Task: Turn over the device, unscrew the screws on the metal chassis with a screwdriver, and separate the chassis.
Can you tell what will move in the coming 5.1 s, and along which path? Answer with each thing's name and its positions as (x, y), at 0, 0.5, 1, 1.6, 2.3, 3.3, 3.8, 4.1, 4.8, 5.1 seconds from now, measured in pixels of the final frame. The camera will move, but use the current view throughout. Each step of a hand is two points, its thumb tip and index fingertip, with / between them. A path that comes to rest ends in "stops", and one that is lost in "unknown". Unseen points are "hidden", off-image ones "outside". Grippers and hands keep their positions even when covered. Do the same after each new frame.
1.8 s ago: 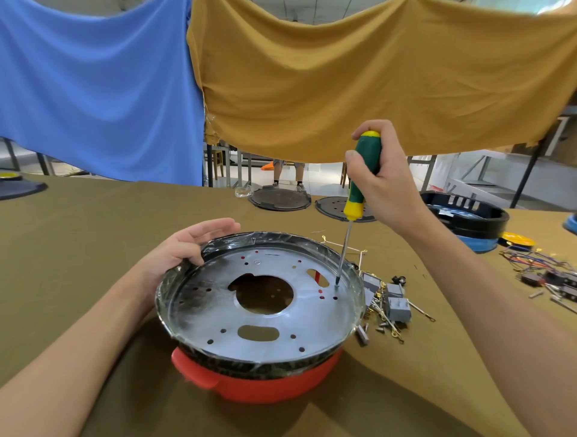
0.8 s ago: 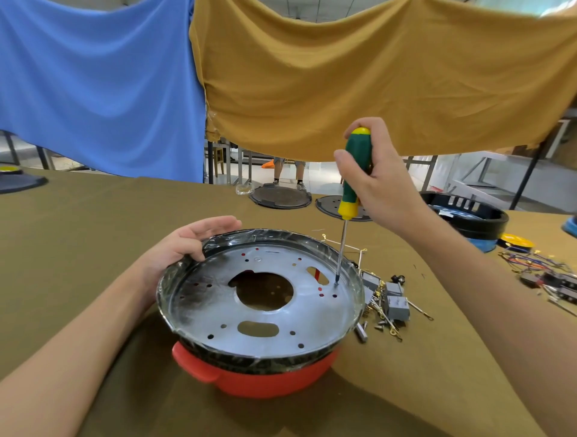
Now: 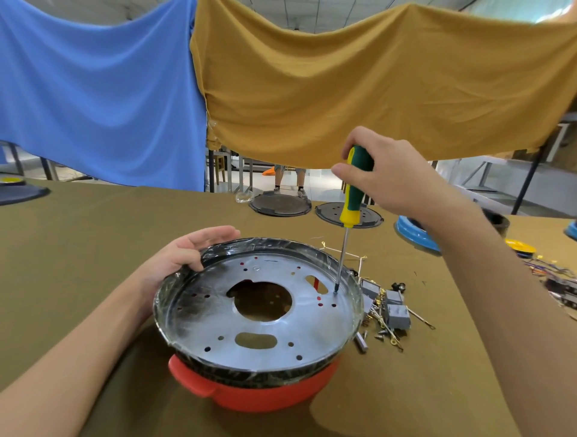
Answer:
right hand: (331, 165)/(345, 161) (326, 156)/(348, 163) (321, 165)/(342, 157) (331, 158)/(342, 138) (328, 163)/(338, 154) (321, 152)/(338, 153) (323, 153)/(338, 147) (339, 148)/(330, 148) (337, 143)/(340, 132) (319, 147)/(332, 144)

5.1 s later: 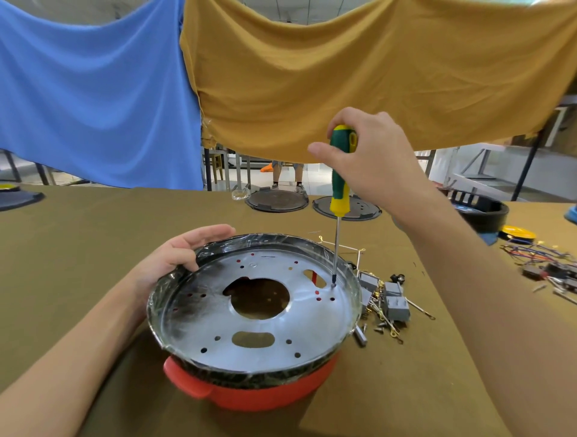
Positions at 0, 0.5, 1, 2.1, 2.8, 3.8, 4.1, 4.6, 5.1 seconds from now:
green and yellow screwdriver: (340, 195) (342, 193) (354, 194) (342, 194) (341, 194) (341, 192) (344, 191) (341, 186) (344, 154)
small screw: (334, 287) (334, 286) (334, 286) (333, 287) (334, 286) (334, 285) (333, 283) (335, 278) (295, 233)
left hand: (197, 272)/(231, 237) (196, 272)/(231, 237) (197, 272)/(231, 237) (198, 269)/(231, 237) (192, 271)/(229, 238) (300, 265)/(309, 258) (337, 283)/(333, 276) (340, 275)/(328, 273) (298, 232)/(297, 232)
right hand: (309, 138)/(324, 135) (328, 140)/(325, 128) (351, 127)/(335, 128) (324, 132)/(326, 133) (316, 140)/(319, 137) (328, 134)/(323, 132) (344, 133)/(329, 126) (339, 128)/(327, 114) (356, 90)/(372, 82)

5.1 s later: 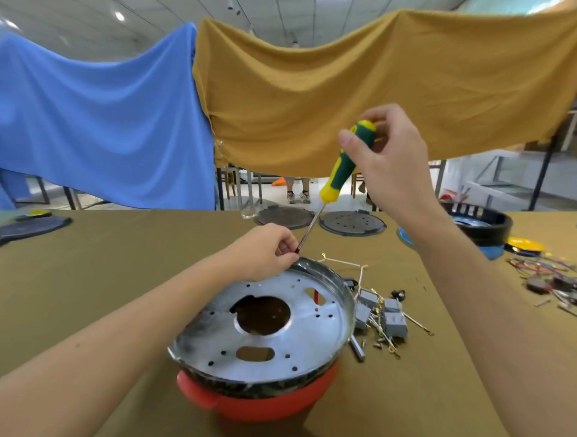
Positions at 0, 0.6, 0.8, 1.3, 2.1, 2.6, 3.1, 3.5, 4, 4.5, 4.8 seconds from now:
green and yellow screwdriver: (335, 183) (365, 254) (381, 282) (386, 278) (404, 317) (385, 315) (374, 264) (362, 270) (389, 243) (409, 260) (410, 259)
round metal chassis plate: (261, 324) (261, 324) (261, 324) (261, 324) (261, 324) (262, 324) (259, 294) (199, 248) (155, 257) (199, 281) (201, 286)
red plastic ring housing: (258, 398) (258, 398) (258, 398) (258, 398) (258, 398) (258, 398) (258, 398) (258, 398) (299, 258) (332, 281) (332, 283)
left hand: (299, 252)/(298, 252) (275, 252)/(283, 249) (309, 266)/(316, 267) (332, 288)/(336, 305) (319, 343)/(315, 330) (183, 310)/(178, 316) (230, 316)/(235, 251) (195, 291)/(187, 286) (143, 306)/(136, 302) (183, 323)/(185, 311) (192, 321)/(206, 314)
right hand: (341, 129)/(357, 119) (380, 270)/(369, 255) (344, 298)/(349, 281) (350, 289)/(353, 295) (388, 307)/(385, 317) (346, 302)/(357, 319) (353, 278)/(362, 277) (324, 272)/(349, 284) (370, 266)/(373, 257) (389, 274)/(393, 275) (401, 255)/(395, 266)

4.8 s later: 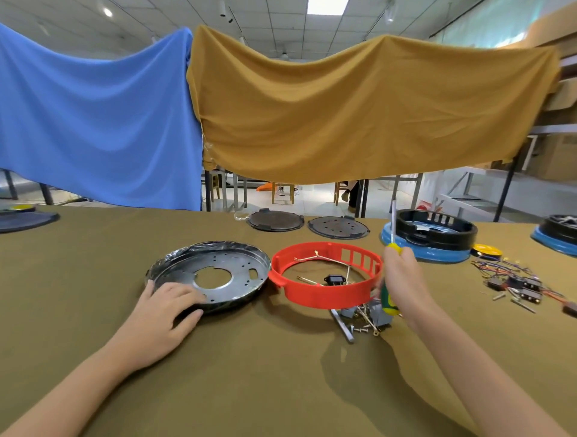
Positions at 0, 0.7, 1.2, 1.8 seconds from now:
green and yellow screwdriver: (392, 257) (367, 275) (314, 327) (312, 341)
red plastic ring housing: (326, 275) (340, 272) stops
right hand: (384, 253)/(379, 263) (356, 271)/(356, 277) (300, 314)/(299, 308) (331, 303)/(334, 311)

